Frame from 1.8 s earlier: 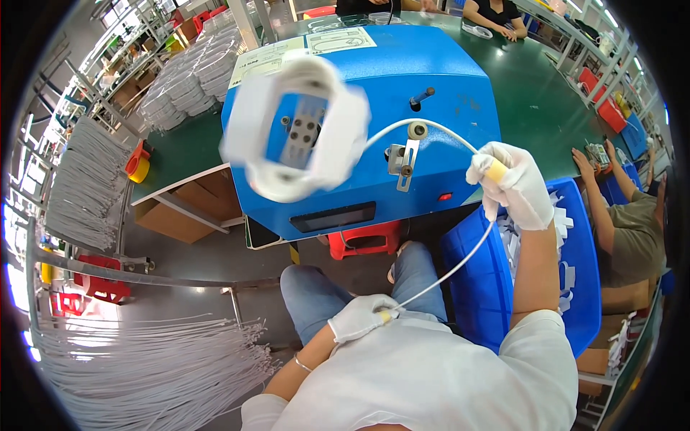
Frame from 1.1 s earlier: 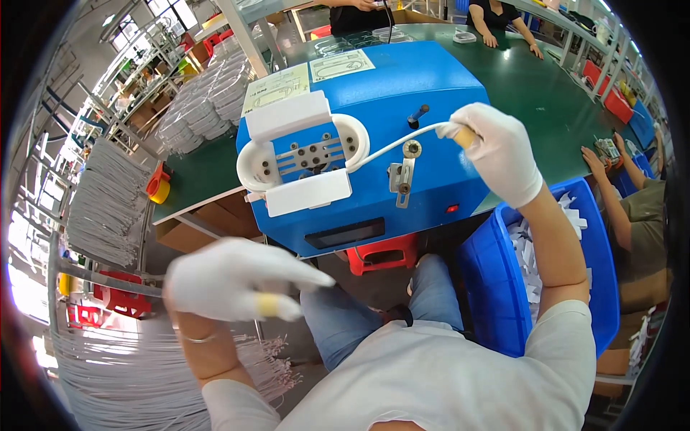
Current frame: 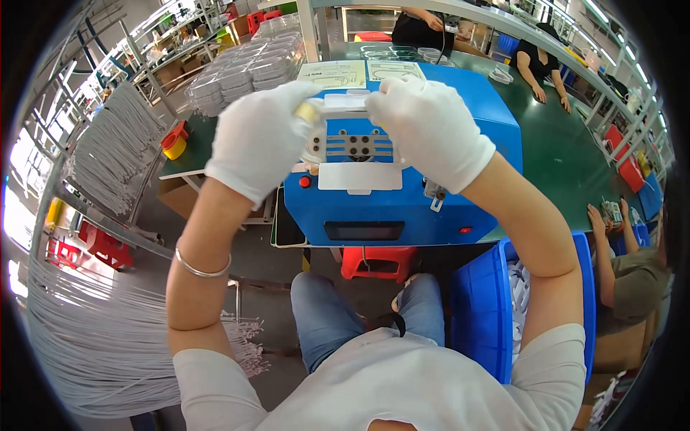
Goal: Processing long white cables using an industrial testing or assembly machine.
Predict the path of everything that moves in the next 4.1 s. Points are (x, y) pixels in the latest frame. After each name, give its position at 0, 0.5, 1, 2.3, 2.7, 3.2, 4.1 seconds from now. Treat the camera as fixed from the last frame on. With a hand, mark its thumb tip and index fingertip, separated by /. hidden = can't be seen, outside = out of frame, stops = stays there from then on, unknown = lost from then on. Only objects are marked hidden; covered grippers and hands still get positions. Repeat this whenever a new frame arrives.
white cable: (345, 113) (385, 109) (386, 106) (379, 98) (374, 104) (342, 110) (551, 169)
white cardboard cable sleeve: (356, 145) (370, 137) (374, 134) (389, 134) (384, 135) (375, 163) (552, 169)
left hand: (304, 116)/(310, 91) (333, 116)/(339, 106) (331, 115)/(334, 103) (318, 115)/(317, 104) (310, 160)/(301, 120) (372, 224)/(353, 145) (356, 273)/(347, 238)
right hand: (389, 126)/(382, 110) (371, 77)/(360, 82) (374, 78)/(366, 83) (360, 104)/(371, 106) (371, 99)/(377, 104) (389, 118)/(377, 105) (540, 292)/(547, 284)

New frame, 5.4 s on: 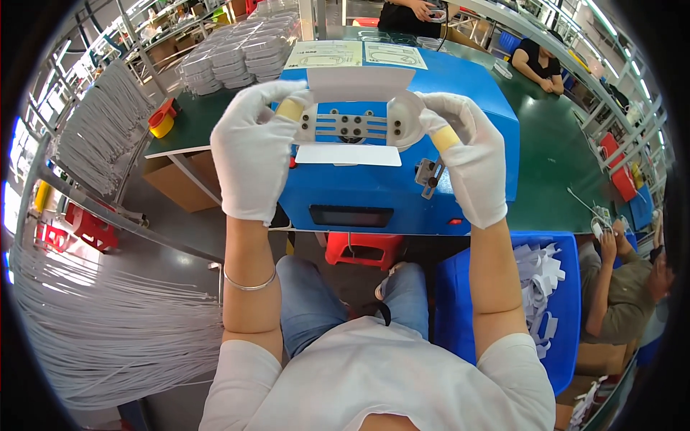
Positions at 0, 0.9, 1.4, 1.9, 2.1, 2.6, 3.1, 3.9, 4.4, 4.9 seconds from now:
white cardboard cable sleeve: (354, 119) (340, 122) (353, 118) stops
white cable: hidden hidden hidden (56, 278) (139, 217) (360, 251) (396, 273) (482, 262) (509, 237) (518, 157)
left hand: (300, 105)/(300, 89) (337, 162)/(349, 166) (78, 257)/(65, 270) (62, 258)/(66, 257) (193, 264)/(201, 244) (252, 322)/(267, 269) (310, 249)/(330, 269) (299, 134)/(297, 139) (279, 155)/(251, 125) (297, 268)/(303, 256)
right hand: (425, 116)/(423, 102) (387, 87)/(383, 78) (495, 135)/(469, 92) (427, 153)/(410, 136) (357, 213)/(350, 152) (505, 210)/(465, 204) (476, 236)/(465, 214) (513, 195)/(510, 205) (527, 134)/(523, 139) (540, 165)/(538, 176)

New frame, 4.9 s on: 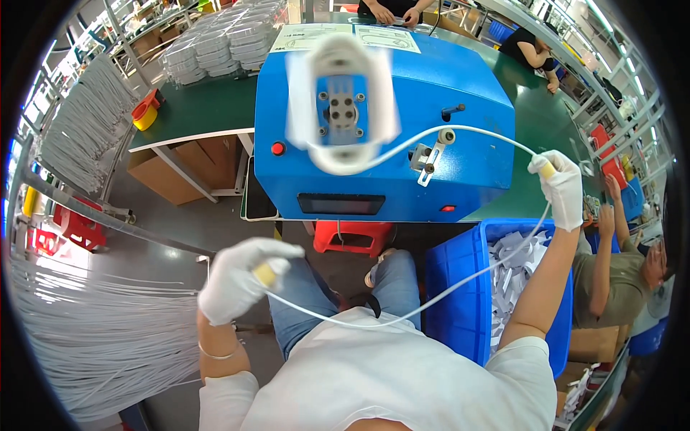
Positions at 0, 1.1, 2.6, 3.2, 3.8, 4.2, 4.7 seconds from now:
white cable: (517, 145) (454, 129) (333, 75) (361, 79) (337, 77) stops
left hand: (288, 260)/(294, 247) (371, 294)/(377, 290) (257, 76)/(280, 66) (314, 75)/(322, 63) (320, 78)/(323, 53) (319, 76)/(317, 65) (274, 109)/(275, 81)
right hand: (537, 154)/(534, 165) (506, 167)/(505, 176) (389, 84)/(377, 69) (365, 35)/(355, 45) (370, 64)/(355, 57) (363, 69)/(362, 64) (389, 49)/(359, 55)

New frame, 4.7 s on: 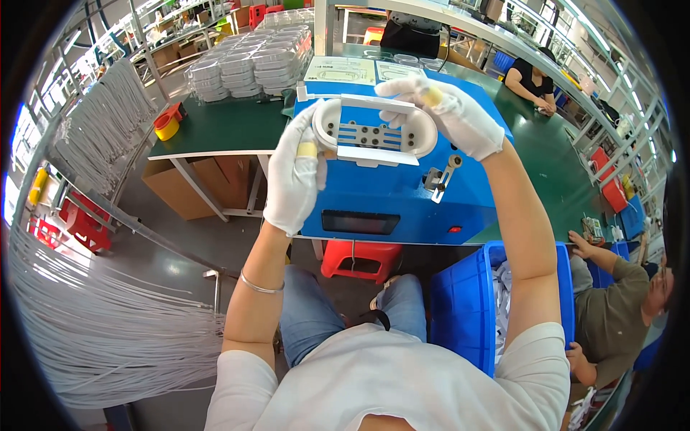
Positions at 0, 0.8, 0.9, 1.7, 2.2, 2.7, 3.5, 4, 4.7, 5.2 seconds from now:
white cardboard cable sleeve: (372, 131) (417, 123) (468, 97) (542, 203) (542, 203) (542, 203) hidden hidden hidden hidden
white cable: (369, 107) (441, 54) (510, 135) (541, 204) (541, 204) (541, 204) hidden hidden hidden hidden
white cardboard cable sleeve: hidden hidden hidden (542, 276) (500, 267) (432, 255) (371, 125) (364, 124) (372, 126) (372, 126)
white cable: hidden hidden hidden hidden hidden hidden hidden hidden (52, 244) (253, 179)
left hand: (312, 129)/(313, 105) (417, 254)/(354, 106) (399, 246)/(359, 129) (353, 223)/(339, 192) (446, 259)/(450, 219) (395, 195)/(418, 172) (319, 96)/(320, 95) (346, 160)/(362, 149) (58, 233)/(54, 240) (291, 246)/(305, 233)
right hand: (411, 85)/(385, 89) (461, 106)/(452, 86) (501, 103)/(490, 94) (531, 272)/(528, 269) (524, 244)/(525, 239) (465, 207)/(455, 197) (427, 116)/(416, 109) (384, 92)/(390, 89) (463, 146)/(452, 109) (324, 209)/(312, 152)

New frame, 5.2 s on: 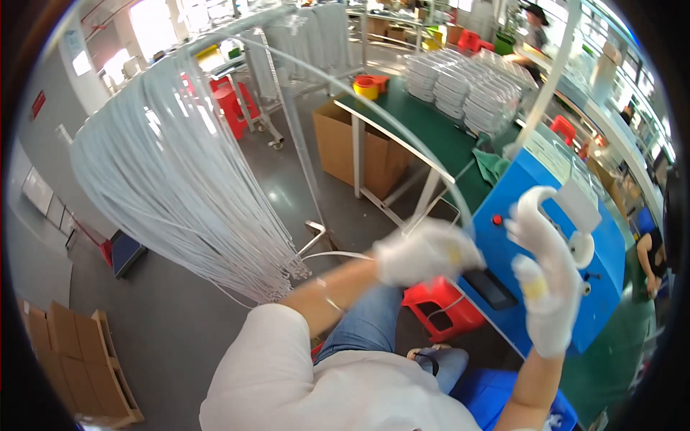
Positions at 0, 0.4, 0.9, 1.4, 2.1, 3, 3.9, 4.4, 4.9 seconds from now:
white cable: (453, 194) (517, 295) (570, 344) (560, 330) (568, 378) (610, 324) (584, 288) (572, 268) (554, 261)
left hand: (444, 265)/(459, 262) (480, 272)/(475, 264) (369, 184)/(382, 212) (519, 245)/(515, 255) (518, 204)/(511, 202) (478, 312)/(475, 304) (429, 373)/(448, 366) (416, 356)/(425, 348) (467, 244)/(483, 235)
right hand: (517, 260)/(527, 214) (564, 326)/(541, 309) (584, 367)/(574, 343) (554, 336)/(546, 337) (592, 343)/(587, 346) (612, 337)/(605, 346) (586, 306)/(574, 319) (592, 321)/(580, 331) (617, 273)/(615, 270)

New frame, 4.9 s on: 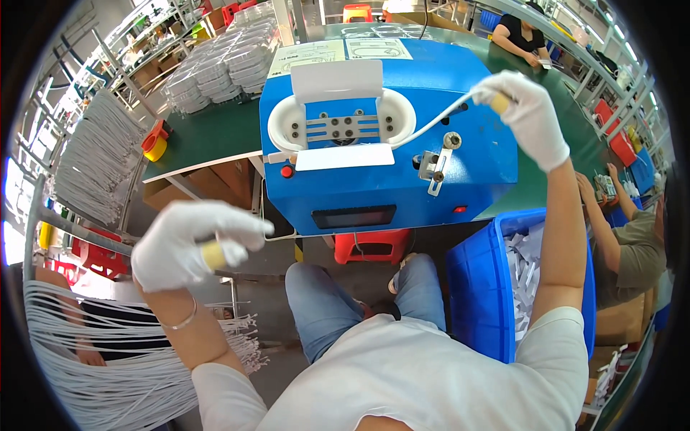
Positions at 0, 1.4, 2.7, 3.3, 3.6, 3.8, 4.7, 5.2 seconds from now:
white cardboard cable sleeve: (341, 116) (346, 125) (343, 125) (342, 126) (346, 129) (343, 137) hidden hidden
white cable: (394, 144) (347, 95) (340, 97) (330, 95) (335, 94) (329, 95) hidden hidden
bunch of white cables: hidden hidden hidden hidden hidden hidden (210, 361) (182, 323)
left hand: (247, 254)/(262, 222) (317, 101)/(312, 94) (314, 99)/(308, 85) (271, 160)/(273, 135) (323, 174)/(333, 151) (347, 184)/(341, 136) (248, 363)/(249, 364) (215, 330)/(215, 325)
right hand: (481, 92)/(477, 90) (362, 77)/(359, 78) (336, 91)/(347, 88) (365, 96)/(347, 86) (359, 109)/(349, 93) (364, 104)/(351, 94) (522, 190)/(522, 187) (392, 269)/(389, 261)

